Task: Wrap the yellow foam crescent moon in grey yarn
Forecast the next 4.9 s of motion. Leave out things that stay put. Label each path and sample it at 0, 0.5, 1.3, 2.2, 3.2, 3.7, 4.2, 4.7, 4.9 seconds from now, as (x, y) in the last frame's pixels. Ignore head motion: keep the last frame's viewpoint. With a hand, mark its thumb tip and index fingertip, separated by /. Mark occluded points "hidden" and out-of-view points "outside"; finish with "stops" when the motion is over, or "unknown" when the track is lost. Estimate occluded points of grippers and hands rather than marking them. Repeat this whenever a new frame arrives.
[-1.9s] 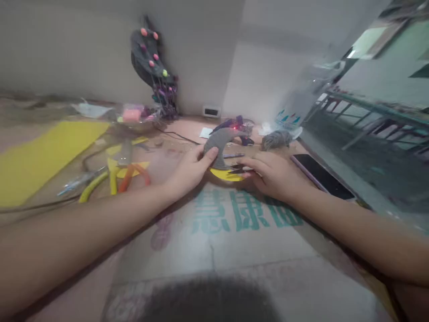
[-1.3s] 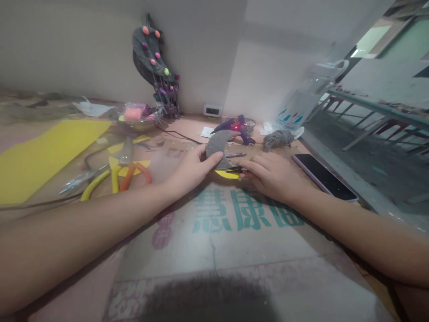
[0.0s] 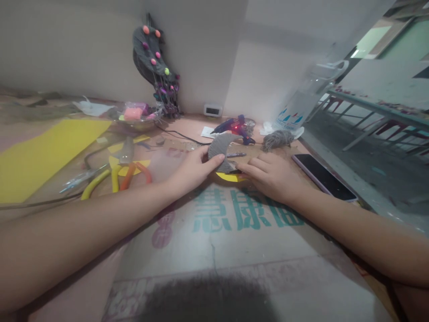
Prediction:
yellow foam crescent wrapped in grey yarn: (217, 151) (215, 155) (220, 151) (219, 139) (217, 148) (215, 146) stops
pink thread snips: (240, 172) (242, 171) (242, 165) (235, 205) stops
blue hot glue gun: (235, 126) (235, 126) (235, 126) (235, 126) (235, 126) (235, 126) (235, 126) (235, 127) (244, 122)
left hand: (225, 156)/(226, 153) (224, 157)/(222, 139) (227, 162)/(226, 167) (231, 163)/(225, 168) (224, 151)/(222, 162) (220, 147)/(214, 165) (221, 149)/(223, 153) stops
right hand: (243, 173)/(236, 169) (243, 173)/(238, 167) (243, 168)/(239, 159) (244, 156)/(242, 171) (251, 161)/(244, 165) (254, 148)/(251, 157) (252, 134)/(247, 129) (233, 138)/(233, 133) (239, 133)/(239, 135)

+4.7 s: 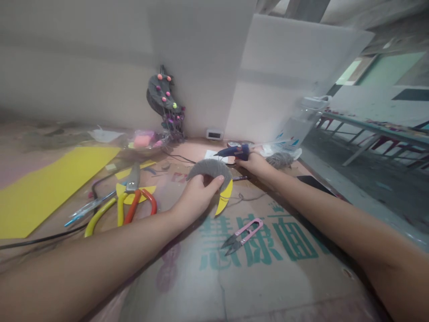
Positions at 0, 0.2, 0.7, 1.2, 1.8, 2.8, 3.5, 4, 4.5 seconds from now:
blue hot glue gun: (236, 151) (244, 148) (270, 184) (266, 193) (262, 197) (262, 198) (262, 194) (263, 191) (265, 188)
left hand: (225, 175)/(226, 180) (224, 174)/(224, 180) (218, 169)/(215, 180) (220, 174)/(215, 189) (221, 173)/(217, 189) (222, 175)/(218, 190) (222, 173)/(218, 188) (222, 173)/(219, 185) (220, 173)/(219, 181)
right hand: (235, 161)/(234, 155) (240, 157)/(240, 158) (257, 190)/(256, 194) (254, 200)/(254, 200) (251, 205)/(251, 206) (250, 204)/(253, 201) (252, 200)/(251, 196) (252, 197)/(250, 193) (254, 194)/(256, 194)

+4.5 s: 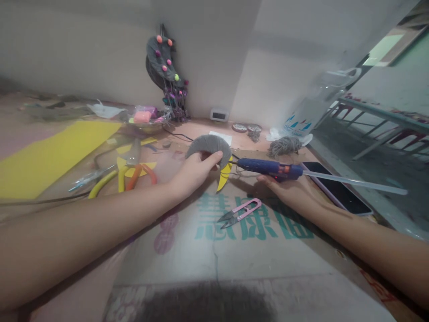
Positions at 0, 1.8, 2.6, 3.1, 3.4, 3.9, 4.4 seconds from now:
blue hot glue gun: (268, 168) (269, 162) (268, 158) (254, 121) (248, 125) (240, 131) (240, 131)
right hand: (256, 175)/(258, 176) (259, 167)/(260, 172) (262, 163)/(262, 160) (246, 129)/(249, 130) unknown

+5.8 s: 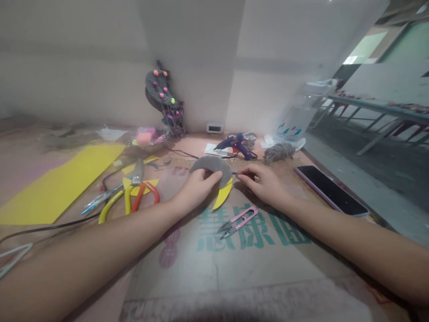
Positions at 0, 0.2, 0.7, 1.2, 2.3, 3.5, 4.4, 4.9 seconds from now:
right hand: (239, 175)/(238, 178) (239, 175)/(238, 178) (240, 174)/(239, 177) (240, 173)/(239, 175) (234, 182)/(230, 166) (243, 168)/(235, 166) (237, 183)/(239, 175) (236, 179)/(236, 181)

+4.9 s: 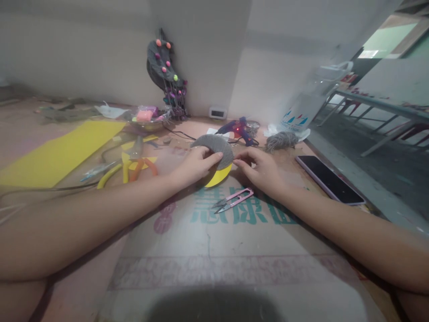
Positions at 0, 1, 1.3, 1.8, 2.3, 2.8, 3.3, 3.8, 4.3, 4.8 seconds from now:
left hand: (224, 154)/(216, 164) (228, 155)/(216, 166) (233, 165)/(219, 170) (230, 163)/(220, 172) (227, 158)/(215, 168) (227, 155)/(212, 166) (227, 156)/(212, 166) (226, 156)/(214, 166) (226, 155)/(214, 165) (226, 152)/(213, 163)
right hand: (235, 160)/(235, 162) (236, 160)/(239, 169) (236, 159)/(240, 169) (236, 160)/(240, 170) (233, 164)/(237, 156) (237, 165)/(229, 165) (236, 164)/(228, 164) (238, 162)/(231, 164) (238, 161)/(230, 162) (237, 162)/(244, 169)

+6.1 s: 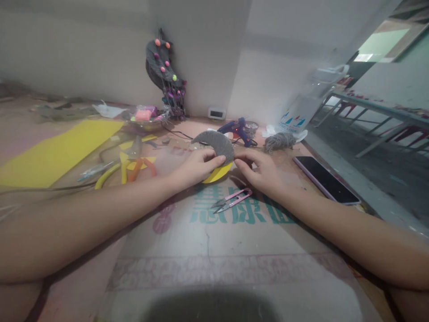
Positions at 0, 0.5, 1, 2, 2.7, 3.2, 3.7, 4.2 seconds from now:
left hand: (228, 158)/(214, 168) (227, 162)/(213, 170) (228, 159)/(215, 169) (225, 154)/(214, 162) (220, 151)/(210, 163) stops
right hand: (236, 161)/(232, 161) (235, 163)/(234, 165) (242, 154)/(233, 155) (243, 150)/(247, 155) (244, 151)/(243, 158) (244, 156)/(241, 158) (235, 157)/(231, 156) (233, 166)/(230, 167)

